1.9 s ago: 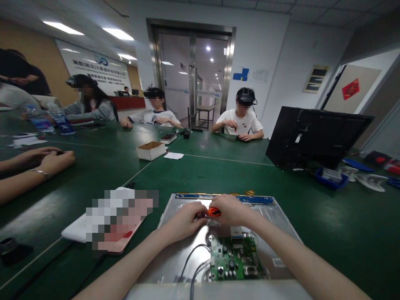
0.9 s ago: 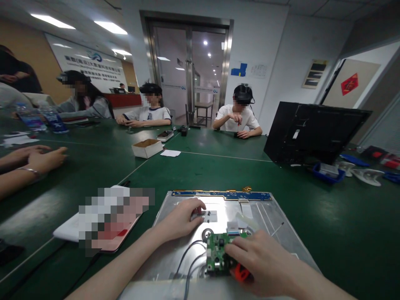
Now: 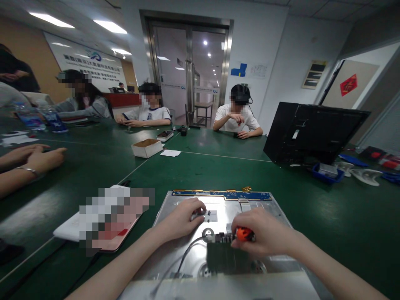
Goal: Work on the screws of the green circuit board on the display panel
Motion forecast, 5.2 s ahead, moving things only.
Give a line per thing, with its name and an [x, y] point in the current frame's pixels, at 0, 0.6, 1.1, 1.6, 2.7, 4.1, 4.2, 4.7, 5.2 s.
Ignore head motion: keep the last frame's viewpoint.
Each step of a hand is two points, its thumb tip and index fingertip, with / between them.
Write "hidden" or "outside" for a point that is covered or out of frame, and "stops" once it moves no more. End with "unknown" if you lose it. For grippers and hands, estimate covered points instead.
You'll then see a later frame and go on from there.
orange and black screwdriver: [244, 235] [246, 262] [252, 241] [256, 239] [272, 233] [232, 216] stops
left hand: [201, 218]/[203, 216] [202, 218]/[204, 216] [200, 217]/[202, 214] [202, 217]/[203, 218] [207, 231]/[207, 233] [206, 237]/[211, 235] [206, 238]/[211, 234] [207, 232]/[208, 236] [211, 235]/[209, 236]
right hand: [233, 247]/[236, 241] [240, 290]/[234, 261] [253, 285]/[233, 230] [256, 275]/[237, 232] [263, 200]/[253, 218] [233, 187]/[220, 206] stops

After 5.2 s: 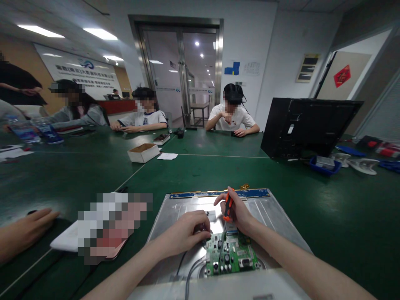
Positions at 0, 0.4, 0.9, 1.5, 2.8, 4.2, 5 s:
orange and black screwdriver: [227, 215] [228, 215] [228, 215] [231, 201] [212, 209] [211, 205] [212, 204]
right hand: [226, 185]/[217, 206] [226, 184]/[217, 206] [226, 182]/[217, 205] [232, 176]/[231, 192] [210, 217]/[203, 203] [206, 217]/[202, 198] [206, 216]/[204, 196]

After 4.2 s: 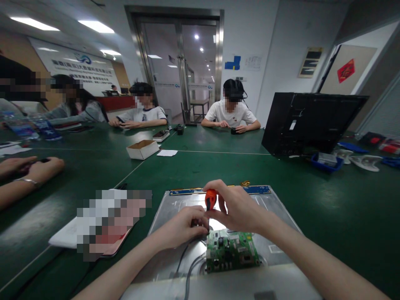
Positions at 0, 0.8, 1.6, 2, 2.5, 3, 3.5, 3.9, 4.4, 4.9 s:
right hand: [206, 214]/[202, 195] [206, 213]/[204, 193] [209, 212]/[199, 199] [204, 214]/[200, 201] [211, 213]/[200, 198] [214, 215]/[199, 196] [208, 215]/[196, 198] [209, 215]/[196, 198] [212, 217]/[196, 203] [211, 214]/[198, 201]

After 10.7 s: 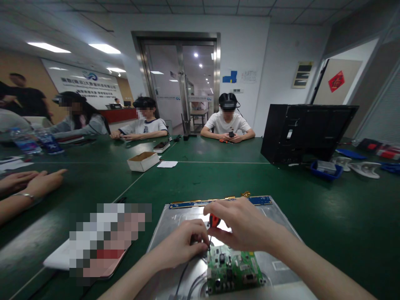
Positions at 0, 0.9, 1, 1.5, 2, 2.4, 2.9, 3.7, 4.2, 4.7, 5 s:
right hand: [210, 228]/[203, 219] [211, 229]/[202, 214] [213, 231]/[201, 214] [210, 227]/[202, 215] [216, 232]/[201, 216] [213, 227]/[201, 211] [218, 230]/[202, 214] stops

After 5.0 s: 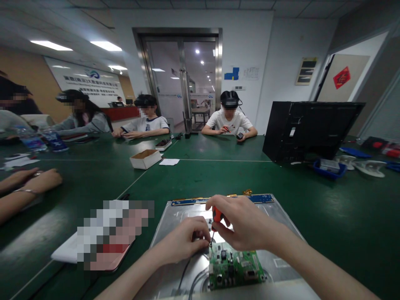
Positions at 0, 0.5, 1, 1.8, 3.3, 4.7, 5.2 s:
orange and black screwdriver: [217, 217] [217, 218] [218, 216] [216, 218] [219, 219] stops
right hand: [217, 226]/[204, 214] [212, 224]/[207, 218] [217, 226]/[204, 214] [216, 228]/[203, 213] [211, 225]/[211, 218] [213, 230]/[217, 224] [211, 231]/[215, 221]

